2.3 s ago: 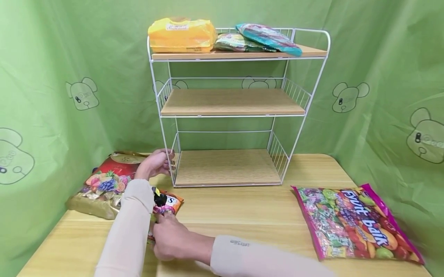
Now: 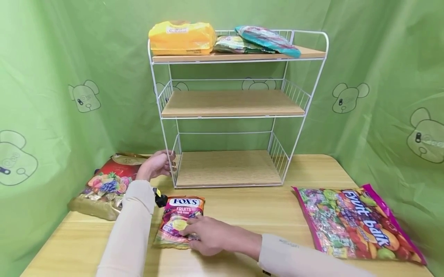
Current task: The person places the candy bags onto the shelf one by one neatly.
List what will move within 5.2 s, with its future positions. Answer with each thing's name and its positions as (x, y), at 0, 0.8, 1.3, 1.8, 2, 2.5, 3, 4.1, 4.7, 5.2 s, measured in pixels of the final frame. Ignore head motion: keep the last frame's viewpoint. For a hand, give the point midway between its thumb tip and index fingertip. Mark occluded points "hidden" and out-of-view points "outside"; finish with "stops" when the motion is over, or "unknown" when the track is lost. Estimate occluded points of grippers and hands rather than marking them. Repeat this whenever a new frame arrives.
small pink Fox's candy bag: (180, 221) (185, 221) (192, 220) (204, 217) (211, 217) (219, 217) stops
right hand: (195, 238) (201, 238) (208, 235) (222, 232) (229, 230) (241, 227) (240, 212) (245, 205) (244, 207) (243, 210)

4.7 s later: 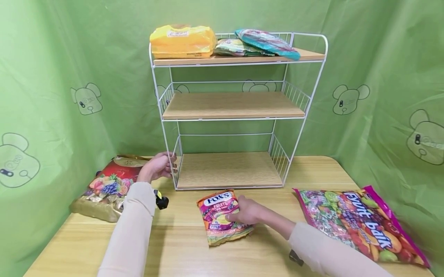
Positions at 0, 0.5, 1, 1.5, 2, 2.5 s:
small pink Fox's candy bag: (223, 217) (223, 217) (223, 216) (226, 211) (233, 199) (249, 170)
right hand: (244, 209) (244, 212) (244, 209) (247, 200) (255, 188) (272, 158)

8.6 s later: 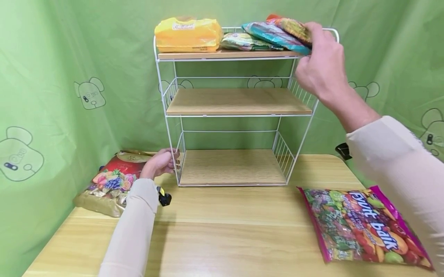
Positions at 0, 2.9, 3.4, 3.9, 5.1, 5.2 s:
large magenta fruit chews bag: (362, 225) hidden hidden hidden (256, 218) (256, 218)

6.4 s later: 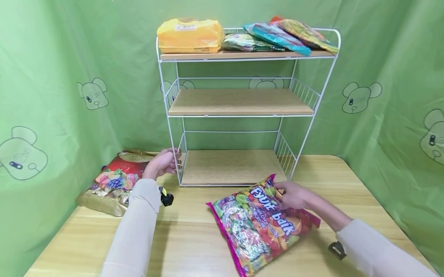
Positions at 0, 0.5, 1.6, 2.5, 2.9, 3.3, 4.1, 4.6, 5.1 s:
large magenta fruit chews bag: (259, 225) (251, 216) (243, 212) stops
right hand: (285, 197) (262, 182) (262, 175) (269, 211) (270, 210) (268, 205) (264, 203) (263, 200) (267, 198)

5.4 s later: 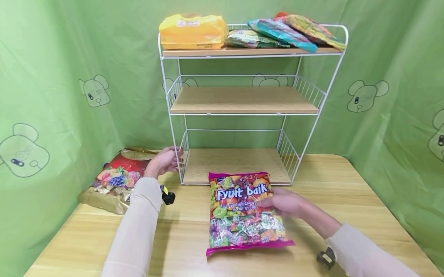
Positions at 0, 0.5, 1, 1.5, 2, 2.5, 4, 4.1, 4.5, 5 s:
large magenta fruit chews bag: (245, 211) (242, 206) (243, 200) (245, 190) (251, 177) (258, 156) hidden hidden (262, 100) (256, 92)
right hand: (267, 200) (269, 185) (264, 175) (264, 166) (269, 153) (274, 128) unknown

